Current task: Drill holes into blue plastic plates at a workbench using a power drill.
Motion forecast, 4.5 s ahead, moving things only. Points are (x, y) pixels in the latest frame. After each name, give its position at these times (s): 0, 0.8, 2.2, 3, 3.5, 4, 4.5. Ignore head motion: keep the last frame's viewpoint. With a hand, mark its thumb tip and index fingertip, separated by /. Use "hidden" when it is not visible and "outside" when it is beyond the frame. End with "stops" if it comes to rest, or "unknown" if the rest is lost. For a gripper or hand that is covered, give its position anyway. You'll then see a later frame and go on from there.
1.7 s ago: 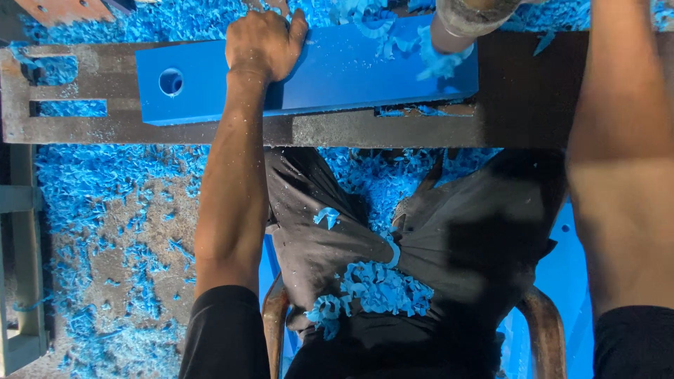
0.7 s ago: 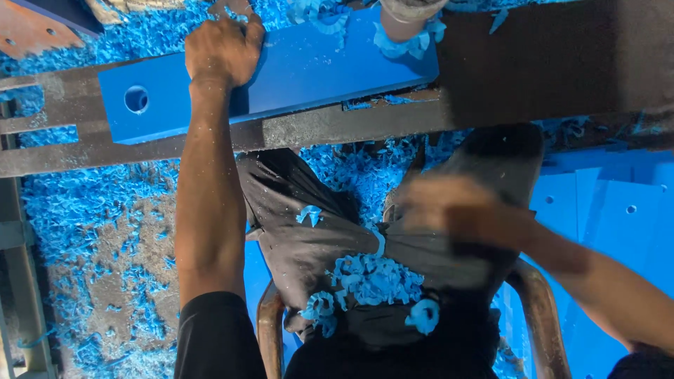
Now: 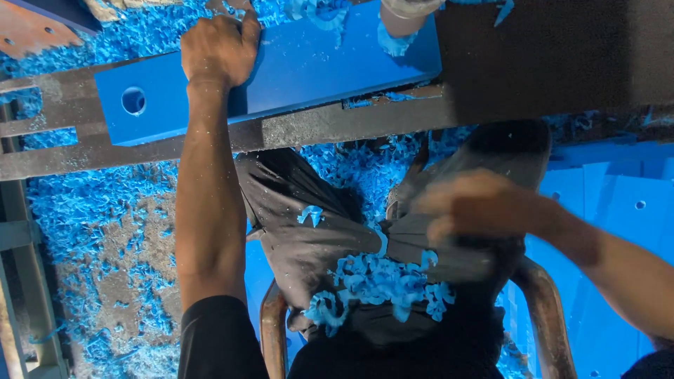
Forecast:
right hand: (431, 229)/(425, 204) (411, 117)/(420, 117) (367, 108)/(393, 104) (413, 54)/(426, 46) (425, 42)/(432, 35) (437, 184)/(432, 172) (418, 119)/(412, 116)

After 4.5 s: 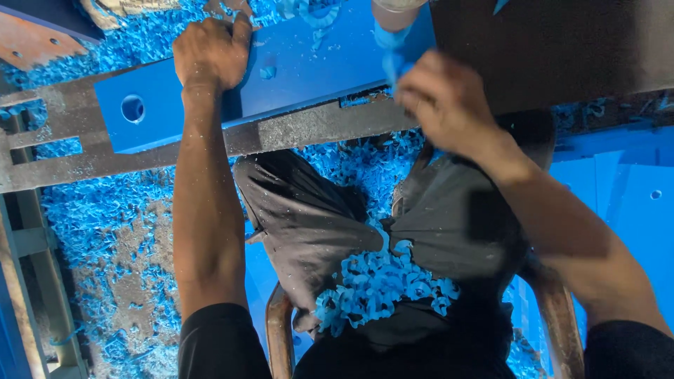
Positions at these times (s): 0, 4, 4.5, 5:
blue plastic plate: (266, 73) (260, 173) (228, 269) (260, 284)
left hand: (243, 15)/(233, 45) (282, 211)/(243, 143) (263, 275)/(206, 265) (260, 282)/(220, 282)
right hand: (412, 114)/(406, 110) outside unknown

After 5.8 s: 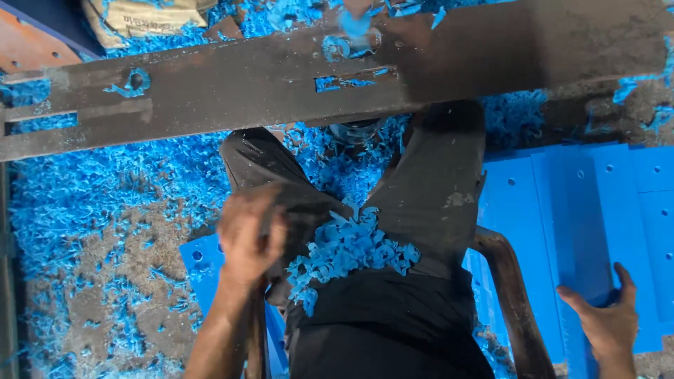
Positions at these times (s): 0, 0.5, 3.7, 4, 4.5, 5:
blue plastic plate: (584, 263) (488, 212) (278, 97) (275, 91) (273, 85) (274, 84)
left hand: (284, 208)/(278, 189) (530, 259)/(574, 264) (255, 43)/(244, 59) (251, 29)/(241, 63) stops
right hand: (554, 291)/(620, 266) (599, 277)/(621, 247) (551, 7)/(552, 44) unknown

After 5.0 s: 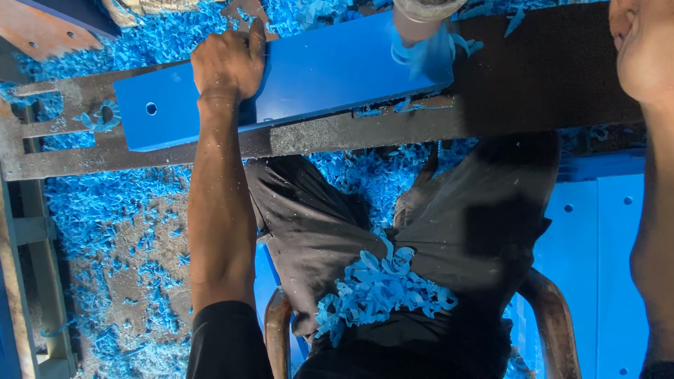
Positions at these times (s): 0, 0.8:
right hand: (635, 10)/(628, 42) (623, 11)/(615, 37)

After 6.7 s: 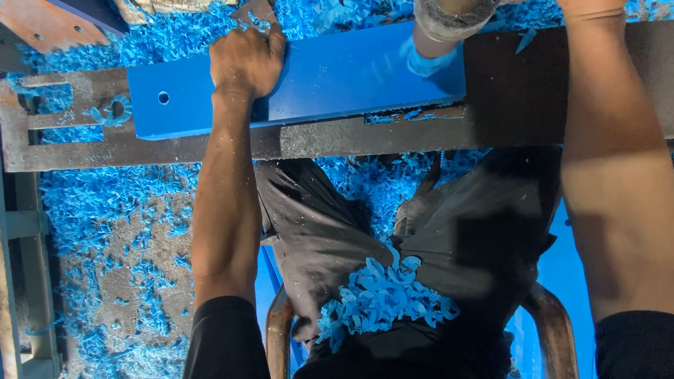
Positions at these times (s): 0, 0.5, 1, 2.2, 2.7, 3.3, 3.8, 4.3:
left hand: (276, 32)/(270, 44) (273, 30)/(266, 48) (273, 27)/(260, 58) (269, 23)/(256, 55) stops

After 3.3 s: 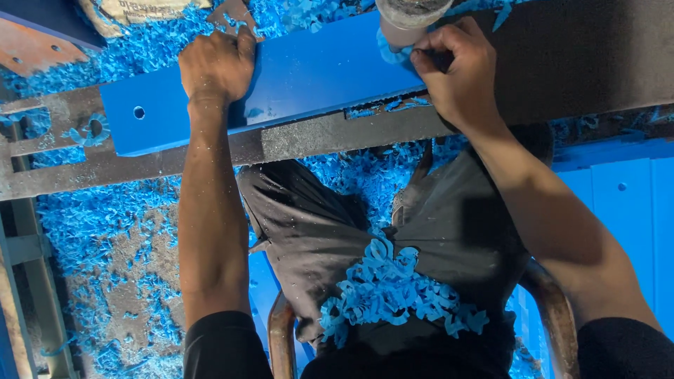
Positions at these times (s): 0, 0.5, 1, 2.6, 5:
left hand: (244, 29)/(236, 61) (244, 29)/(236, 60) (243, 27)/(234, 60) (243, 34)/(233, 62) (328, 137)/(286, 43)

